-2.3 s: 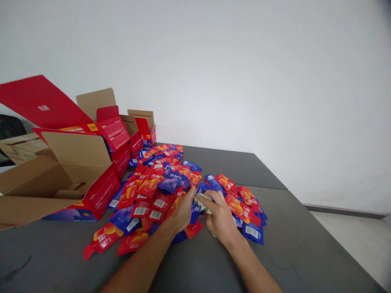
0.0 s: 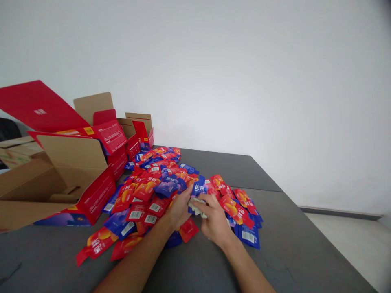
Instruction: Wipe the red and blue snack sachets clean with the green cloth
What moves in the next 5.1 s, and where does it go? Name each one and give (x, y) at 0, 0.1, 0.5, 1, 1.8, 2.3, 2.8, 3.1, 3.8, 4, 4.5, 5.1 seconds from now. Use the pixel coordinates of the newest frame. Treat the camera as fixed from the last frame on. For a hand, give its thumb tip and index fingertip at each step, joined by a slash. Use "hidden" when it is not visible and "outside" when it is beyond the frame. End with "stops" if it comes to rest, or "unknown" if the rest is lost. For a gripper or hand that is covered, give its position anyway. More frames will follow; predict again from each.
pale green cloth: (199, 209) (196, 211) (206, 206) (209, 211) (196, 203) (197, 206) (217, 221) (220, 223) (227, 219) (226, 218) (223, 199) (207, 202)
blue snack sachet: (198, 195) (199, 195) (197, 204) (194, 197) (199, 192) (199, 194) (197, 193) (196, 193) hidden hidden hidden hidden
red snack sachet: hidden hidden hidden hidden hidden hidden (208, 187) (208, 187) (212, 184) (217, 194) (216, 183) (198, 207)
left hand: (237, 187)/(246, 188) (238, 190)/(243, 187) (240, 193)/(246, 190) (236, 198)/(235, 185) (234, 188)/(241, 192) (235, 188)/(242, 193) unknown
right hand: (249, 218)/(233, 205) (248, 219)/(231, 208) (255, 211)/(242, 195) (257, 205)/(249, 193) (242, 212)/(235, 198) (250, 219)/(233, 200) (262, 210)/(251, 198) (267, 209)/(258, 196) (272, 202)/(266, 192) (273, 201)/(266, 190) (274, 197)/(270, 184) (257, 209)/(244, 194)

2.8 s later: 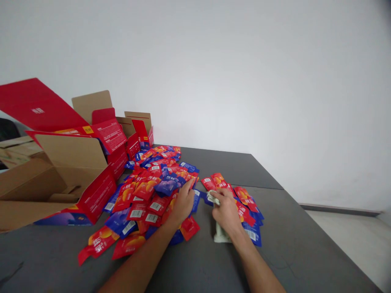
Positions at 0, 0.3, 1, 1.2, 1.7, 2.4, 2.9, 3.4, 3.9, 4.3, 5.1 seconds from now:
pale green cloth: (218, 220) (222, 221) (228, 217) (228, 216) (224, 197) (208, 201) (202, 208) (196, 211) (204, 210) (200, 208) (214, 219)
red snack sachet: (209, 185) (209, 185) (213, 183) (218, 193) (217, 181) (199, 206) (195, 203) (192, 194) (196, 198) (189, 198) (186, 186)
right hand: (263, 208)/(252, 196) (268, 207)/(259, 195) (273, 201)/(267, 190) (274, 199)/(267, 189) (275, 195)/(271, 183) (258, 207)/(245, 192) (251, 212)/(237, 199) (247, 218)/(232, 209) (251, 206)/(245, 195) (248, 211)/(236, 201) (258, 206)/(247, 197)

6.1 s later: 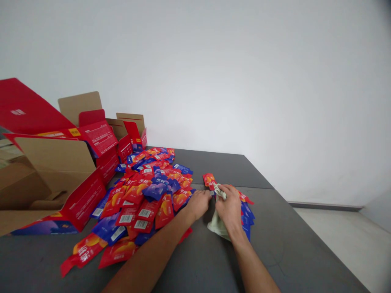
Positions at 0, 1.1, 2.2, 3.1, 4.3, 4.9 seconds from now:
pale green cloth: (217, 218) (188, 211) (190, 210) (192, 214) (223, 217) (217, 218)
blue snack sachet: (210, 194) (187, 199) (186, 200) (185, 195) (186, 190) (186, 190)
left hand: (253, 199)/(255, 200) (228, 188)/(232, 189) (225, 186)/(233, 187) (226, 191)/(231, 182) (259, 186)/(256, 182) (251, 182)/(251, 180)
right hand: (265, 198)/(260, 188) (242, 218)/(225, 203) (239, 211)/(228, 199) (240, 218)/(225, 205) (269, 201)/(262, 191) (266, 199)/(259, 188)

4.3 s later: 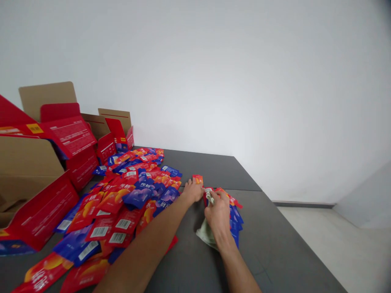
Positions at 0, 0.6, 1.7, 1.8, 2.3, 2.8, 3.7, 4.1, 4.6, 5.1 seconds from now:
pale green cloth: (207, 226) (200, 227) (177, 218) (171, 221) (179, 225) (164, 227) (167, 238) (195, 235) (218, 236) (241, 256)
red snack sachet: (197, 182) (190, 192) (163, 221) (161, 219) (159, 208) (160, 216) (160, 207) (158, 199) (152, 202) (152, 202)
red snack sachet: hidden hidden hidden hidden (200, 214) (200, 214) (200, 214) (200, 214) (200, 214) (205, 205)
left hand: (248, 190)/(245, 186) (239, 187)/(239, 184) (212, 199)/(223, 200) (208, 196)/(222, 198) (211, 205)/(212, 190) (216, 205)/(219, 197) (210, 199)/(217, 192) (210, 205)/(215, 193) (234, 216)/(236, 211) (268, 218)/(259, 202)
right hand: (257, 207)/(250, 196) (254, 205)/(247, 193) (234, 216)/(222, 199) (229, 222)/(213, 206) (235, 214)/(226, 201) (225, 218)/(216, 205) (221, 230)/(203, 220) (246, 209)/(238, 198) (268, 209)/(261, 199) (291, 234)/(286, 221)

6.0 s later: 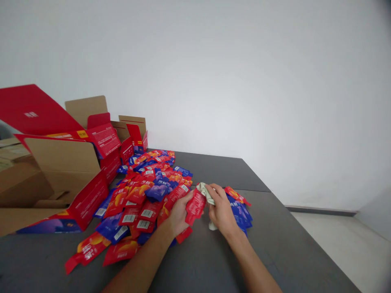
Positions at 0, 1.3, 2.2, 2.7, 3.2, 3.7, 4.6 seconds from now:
pale green cloth: (207, 198) (200, 209) (208, 199) (206, 209) (226, 220) (224, 228) (207, 219)
red snack sachet: (195, 205) (184, 202) (197, 207) (193, 201) (188, 192) (189, 196) (189, 196)
blue snack sachet: hidden (218, 204) (218, 204) (218, 204) (218, 204) (210, 212) (196, 209)
left hand: (237, 194)/(243, 194) (230, 197)/(233, 195) (239, 196)/(244, 197) (234, 197)/(237, 192) (232, 199)/(235, 192) (248, 216)/(250, 204) (239, 212)/(244, 199)
right hand: (257, 204)/(248, 188) (248, 215)/(237, 198) (258, 210)/(247, 191) (255, 219)/(240, 202) (272, 210)/(263, 196) (266, 214)/(260, 201) (247, 207)/(246, 195)

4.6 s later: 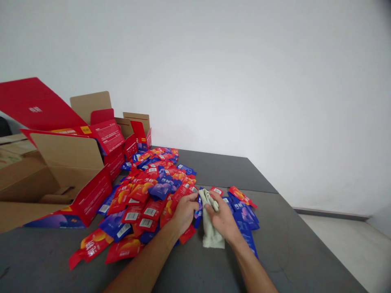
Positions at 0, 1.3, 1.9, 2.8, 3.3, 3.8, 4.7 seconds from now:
pale green cloth: (210, 218) (195, 216) (211, 206) (196, 218) (229, 222) (232, 217) (208, 201)
blue snack sachet: (199, 209) (193, 197) (191, 207) (189, 201) (198, 192) (199, 197) hidden
red snack sachet: (216, 193) (216, 193) (216, 193) (216, 193) (216, 193) (210, 197) (193, 210)
left hand: (244, 213)/(249, 199) (232, 189)/(237, 188) (238, 198)/(238, 195) (231, 188)/(238, 189) (245, 198)/(247, 191) unknown
right hand: (251, 207)/(250, 195) (244, 222)/(229, 209) (259, 208)/(252, 193) (243, 223)/(230, 213) (276, 209)/(267, 196) (280, 208)/(275, 192) (259, 210)/(251, 192)

